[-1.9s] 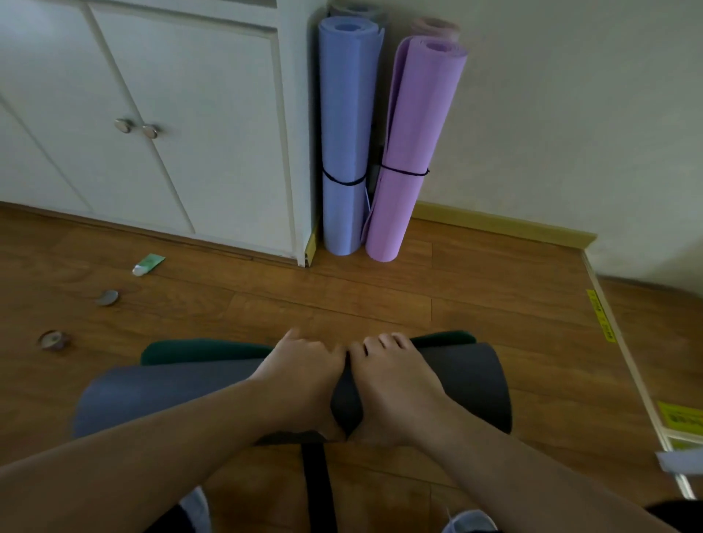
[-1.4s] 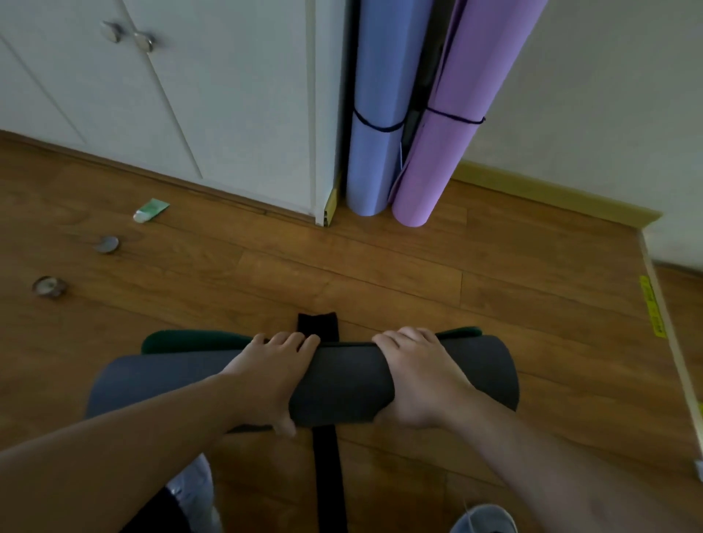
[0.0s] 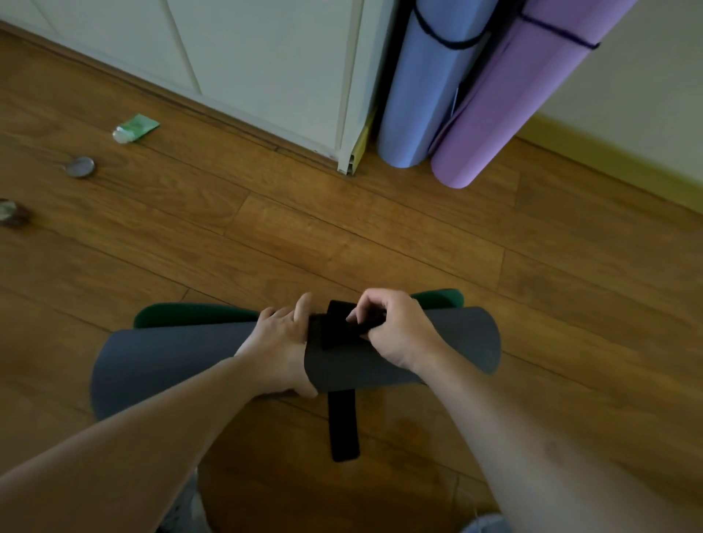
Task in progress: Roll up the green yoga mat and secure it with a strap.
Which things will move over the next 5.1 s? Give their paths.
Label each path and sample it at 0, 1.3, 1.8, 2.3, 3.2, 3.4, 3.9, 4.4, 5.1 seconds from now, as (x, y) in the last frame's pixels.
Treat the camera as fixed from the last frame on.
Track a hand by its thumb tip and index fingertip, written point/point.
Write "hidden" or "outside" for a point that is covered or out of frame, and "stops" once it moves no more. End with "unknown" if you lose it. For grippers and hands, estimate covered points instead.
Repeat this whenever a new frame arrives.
green and gray yoga mat: (297, 354) (295, 357) (289, 341) (245, 202) (159, 123) (131, 98) (174, 156) (296, 310) (294, 395)
black strap: (343, 401) (346, 402) (353, 397) (407, 233) (429, 246) (405, 199) (314, 341) (321, 375) (320, 367)
left hand: (325, 396)/(317, 297) (326, 396)/(350, 309) (326, 374)/(318, 266) (312, 241)/(272, 65) (280, 197)/(240, 36) (258, 177)/(212, 33) (275, 235)/(255, 102) (345, 373)/(349, 271) (326, 437)/(322, 341)
right hand: (376, 334)/(359, 325) (350, 435)/(353, 426) (389, 443)/(379, 439) (481, 254)/(484, 258) (488, 173)/(465, 170) (498, 59)/(460, 79) (351, 463)/(347, 452) (361, 465)/(353, 472) (331, 368)/(328, 370)

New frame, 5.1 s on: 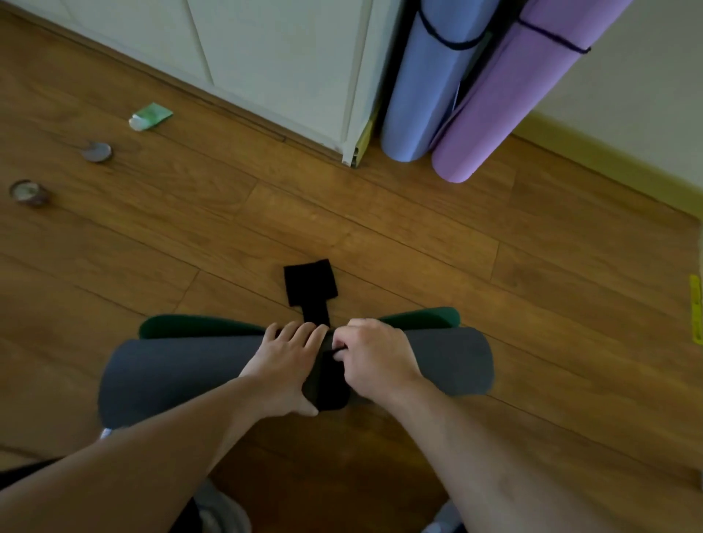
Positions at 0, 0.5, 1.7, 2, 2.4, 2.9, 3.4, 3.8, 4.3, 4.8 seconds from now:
green and gray yoga mat: (299, 368) (296, 369) (299, 375) (298, 378) (296, 386) (300, 405) (301, 401) (301, 363) (310, 356) (312, 369)
black strap: (323, 346) (319, 323) (332, 363) (330, 368) (338, 381) (327, 405) (327, 401) (334, 365) (344, 377) (339, 367)
left hand: (328, 407)/(326, 321) (347, 374)/(328, 323) (346, 390)/(318, 350) (343, 390)/(313, 357) (334, 408)/(327, 366) (326, 446)/(332, 380) (324, 420)/(314, 377) (323, 398)/(317, 345) (330, 397)/(320, 315) (335, 408)/(317, 334)
right hand: (335, 342)/(332, 345) (322, 295)/(319, 247) (345, 370)/(348, 352) (329, 378)/(337, 364) (339, 421)/(324, 406) (338, 394)/(329, 388) (345, 395)/(336, 387) (348, 374)/(347, 373) (330, 462)/(326, 455) (350, 381)/(344, 387)

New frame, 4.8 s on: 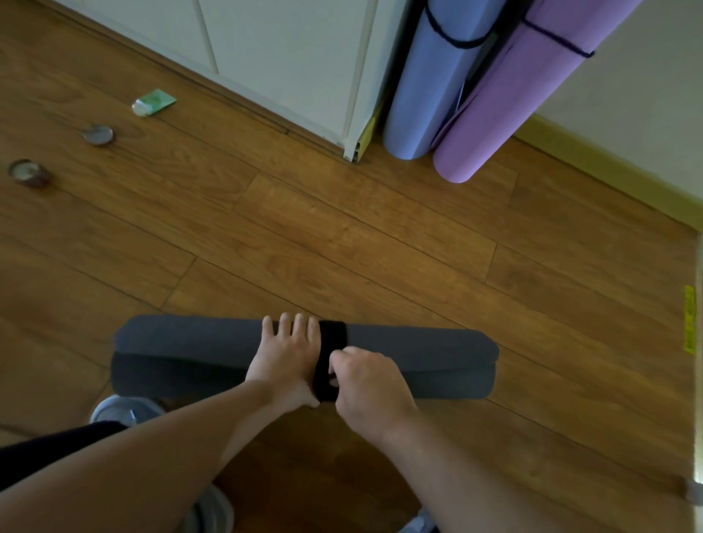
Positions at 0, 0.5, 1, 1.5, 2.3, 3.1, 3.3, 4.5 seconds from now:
green and gray yoga mat: (303, 359) (308, 358) (308, 352) (304, 331) outside outside outside outside
black strap: (328, 357) (330, 361) (340, 364) (349, 344) outside outside outside outside
left hand: (324, 399)/(310, 326) (325, 395)/(314, 315) (338, 395)/(334, 302) (345, 374)/(351, 285) outside outside outside outside
right hand: (339, 372)/(333, 378) (335, 349)/(348, 340) (346, 316)/(338, 317) (486, 328)/(501, 352) unknown

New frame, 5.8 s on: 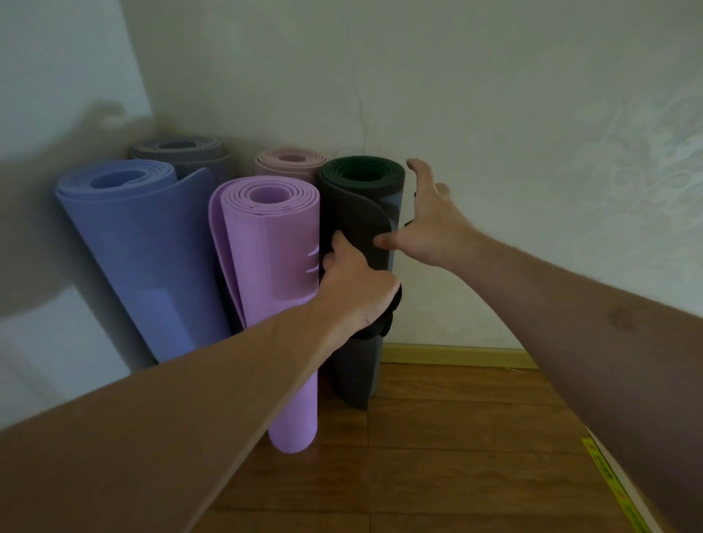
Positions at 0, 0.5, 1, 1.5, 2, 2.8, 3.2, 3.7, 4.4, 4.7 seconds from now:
green and gray yoga mat: (358, 291) (369, 291) (362, 285) (367, 282) (375, 283) (393, 285) (410, 293) (376, 283) stops
black strap: (377, 325) (384, 326) (378, 326) (380, 330) (389, 321) (390, 335) (410, 330) (378, 326) (338, 276) (340, 274)
left hand: (386, 283)/(334, 228) (390, 296)/(348, 234) (398, 290)/(345, 227) (387, 299)/(340, 234) (369, 328)/(348, 284) (399, 312)/(355, 238) (397, 319)/(378, 275) (398, 307)/(365, 240) (385, 315)/(357, 249) (384, 318)/(357, 257)
right hand: (373, 239)/(412, 160) (392, 242)/(400, 183) (389, 222)/(390, 154) (390, 230)/(409, 156) (393, 279)/(415, 235) (372, 214)/(406, 186) (423, 220)/(402, 164) (386, 207)/(364, 173) (383, 223)/(404, 161) (400, 224)/(420, 154)

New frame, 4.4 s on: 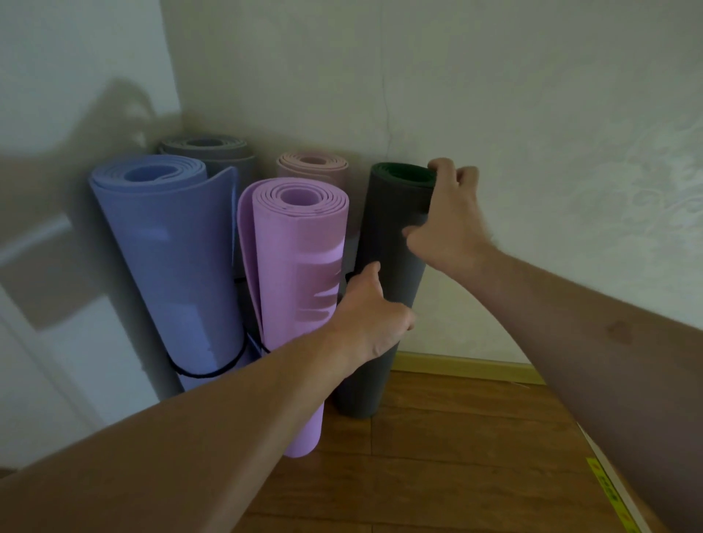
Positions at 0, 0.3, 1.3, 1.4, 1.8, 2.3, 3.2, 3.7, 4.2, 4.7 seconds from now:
black strap: (354, 280) (356, 279) (389, 324) (389, 324) (389, 324) (389, 324) hidden hidden hidden hidden
left hand: (408, 322)/(380, 255) (406, 326)/(380, 262) (398, 343)/(381, 288) (396, 347)/(383, 296) (343, 390)/(346, 395) unknown
right hand: (407, 231)/(432, 170) (425, 232)/(448, 164) (426, 257)/(477, 199) (428, 262)/(472, 210) (395, 397)/(400, 417) unknown

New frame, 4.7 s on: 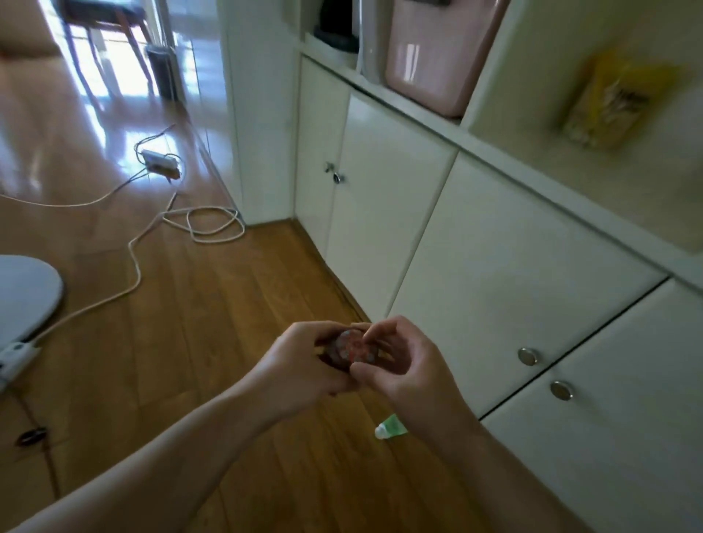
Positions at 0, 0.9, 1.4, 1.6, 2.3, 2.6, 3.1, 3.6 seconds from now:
small candle tin: (343, 352) (348, 406) (343, 393) (342, 394) (401, 280) (542, 133) (563, 156) (568, 155)
round patterned tin lid: (355, 347) (350, 399) (347, 388) (344, 392) (405, 274) (553, 120) (573, 145) (572, 145)
small green tube: (391, 428) (391, 428) (391, 428) (392, 423) (434, 306) (640, 124) (614, 161) (614, 160)
left hand: (366, 388)/(368, 343) (346, 387)/(356, 379) (349, 386)/(351, 375) (353, 415)/(349, 378) (419, 292)/(397, 262) (560, 143)/(534, 124) (579, 164)/(547, 135) (565, 173)/(525, 132)
right hand: (353, 369)/(365, 341) (362, 389)/(362, 383) (382, 439)/(381, 411) (370, 448)/(378, 415) (427, 306)/(436, 291) (623, 130)/(651, 104) (616, 183)/(624, 172) (613, 183)/(629, 167)

